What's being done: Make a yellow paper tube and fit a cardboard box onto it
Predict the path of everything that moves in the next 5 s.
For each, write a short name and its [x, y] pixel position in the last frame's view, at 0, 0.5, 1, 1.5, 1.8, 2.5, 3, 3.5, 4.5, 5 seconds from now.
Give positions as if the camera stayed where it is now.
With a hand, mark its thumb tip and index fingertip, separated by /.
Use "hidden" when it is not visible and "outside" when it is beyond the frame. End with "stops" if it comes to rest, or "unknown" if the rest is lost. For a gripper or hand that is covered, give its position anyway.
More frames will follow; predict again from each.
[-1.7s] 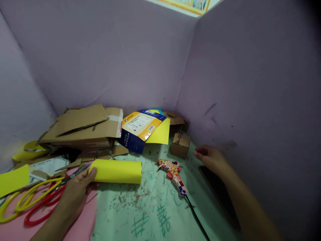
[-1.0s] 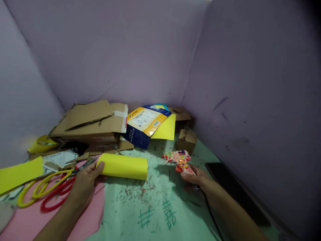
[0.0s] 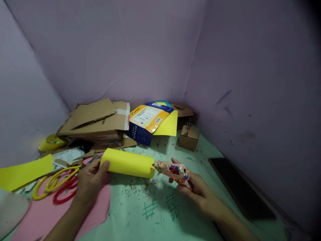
floral hot glue gun: [175, 172] [174, 173] [173, 171] [172, 169] [174, 173] [174, 171] [175, 169] [177, 160] [176, 169] [176, 169]
right hand: [176, 185]/[168, 165] [175, 187]/[168, 163] [175, 183]/[166, 169] [174, 180]/[171, 179] [177, 186]/[168, 175] [176, 185]/[172, 181] [178, 183]/[179, 183] [176, 164]/[174, 166] unknown

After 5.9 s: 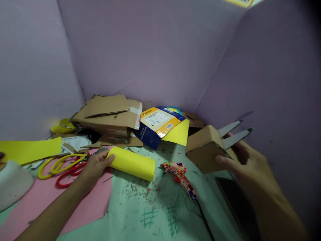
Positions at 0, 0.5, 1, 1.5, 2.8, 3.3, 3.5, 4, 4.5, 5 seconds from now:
small cardboard box with pointed ears: [210, 149] [170, 158] [165, 162] [163, 163] [161, 165] [162, 162] [163, 161] [160, 160] [158, 161] [155, 161]
right hand: [213, 152]/[215, 136] [168, 163]/[175, 137] [162, 166]/[171, 140] [159, 168]/[169, 141] [157, 175]/[168, 141] [158, 175]/[168, 139] [159, 177]/[174, 137] [155, 183]/[170, 143] [152, 182]/[172, 145] [154, 182]/[169, 148]

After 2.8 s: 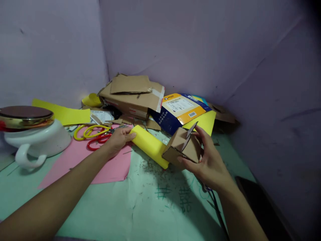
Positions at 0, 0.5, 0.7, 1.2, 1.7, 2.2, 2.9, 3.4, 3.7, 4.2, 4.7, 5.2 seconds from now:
small cardboard box with pointed ears: [183, 148] [185, 145] [186, 145] [182, 144] [178, 144] [175, 144] [181, 146] [181, 145] [181, 145] [182, 145] [180, 145] [175, 143]
right hand: [177, 157]/[194, 126] [180, 156]/[196, 124] [181, 158]/[202, 123] [175, 163]/[194, 129] [170, 162]/[197, 132] [172, 163]/[193, 134] [177, 160]/[187, 138] [179, 160]/[188, 137] [177, 159]/[187, 137] [178, 160]/[188, 137] [176, 158]/[186, 136] [174, 156]/[182, 137]

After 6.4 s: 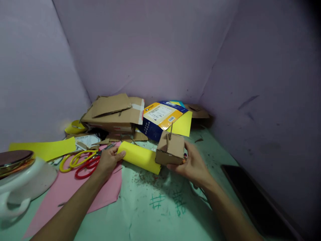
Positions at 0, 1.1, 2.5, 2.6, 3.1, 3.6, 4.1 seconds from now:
yellow paper tube: [139, 157] [140, 158] [139, 158] [138, 156] [134, 156] stops
small cardboard box with pointed ears: [170, 149] [169, 150] [168, 151] [168, 149] [157, 147] [154, 148] [154, 144]
left hand: [130, 153]/[128, 148] [129, 152]/[128, 149] [129, 153]/[127, 148] [127, 152]/[126, 148] [121, 150]/[120, 146] stops
right hand: [170, 162]/[174, 141] [169, 164]/[171, 142] [165, 166]/[170, 141] [166, 166]/[171, 137] [168, 181]/[171, 135] [167, 169]/[167, 139] [177, 166]/[168, 141]

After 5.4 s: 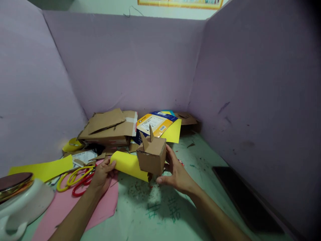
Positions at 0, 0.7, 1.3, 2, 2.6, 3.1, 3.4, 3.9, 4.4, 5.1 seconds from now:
yellow paper tube: [130, 166] [133, 169] [135, 169] [134, 171] [135, 169] [135, 169] [133, 169] [135, 162] stops
small cardboard box with pointed ears: [151, 155] [158, 156] [159, 158] [159, 159] [159, 157] [160, 157] [159, 157] [158, 147] [155, 144] [159, 144]
left hand: [119, 162]/[118, 158] [123, 165]/[121, 161] [146, 183]/[149, 160] [149, 184]/[146, 171] [124, 159]/[122, 147] [121, 161]/[119, 167] [122, 163]/[117, 166] [119, 159]/[117, 162] [119, 159]/[113, 163] [120, 159]/[117, 161]
right hand: [156, 182]/[162, 143] [155, 174]/[163, 149] [157, 176]/[162, 150] [157, 177]/[160, 154] [157, 176]/[162, 147] [159, 177]/[164, 145] [158, 178]/[164, 143] [158, 174]/[166, 140] [161, 169]/[161, 145] [158, 172]/[163, 144]

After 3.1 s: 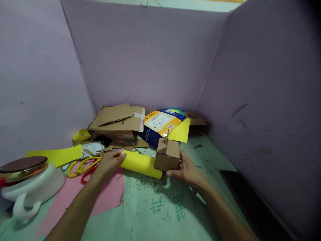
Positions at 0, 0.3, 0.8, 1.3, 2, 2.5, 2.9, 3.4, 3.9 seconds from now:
yellow paper tube: [141, 164] [140, 164] [142, 157] stops
small cardboard box with pointed ears: [168, 155] [166, 154] [166, 144] [163, 141] [167, 142] [167, 143] [167, 143] stops
right hand: [166, 174]/[171, 143] [165, 175]/[172, 141] [166, 171]/[175, 138] [168, 166]/[169, 143] [166, 169]/[171, 142] [165, 169]/[169, 145] [164, 170]/[169, 147] [164, 170]/[166, 147] [164, 169]/[168, 151]

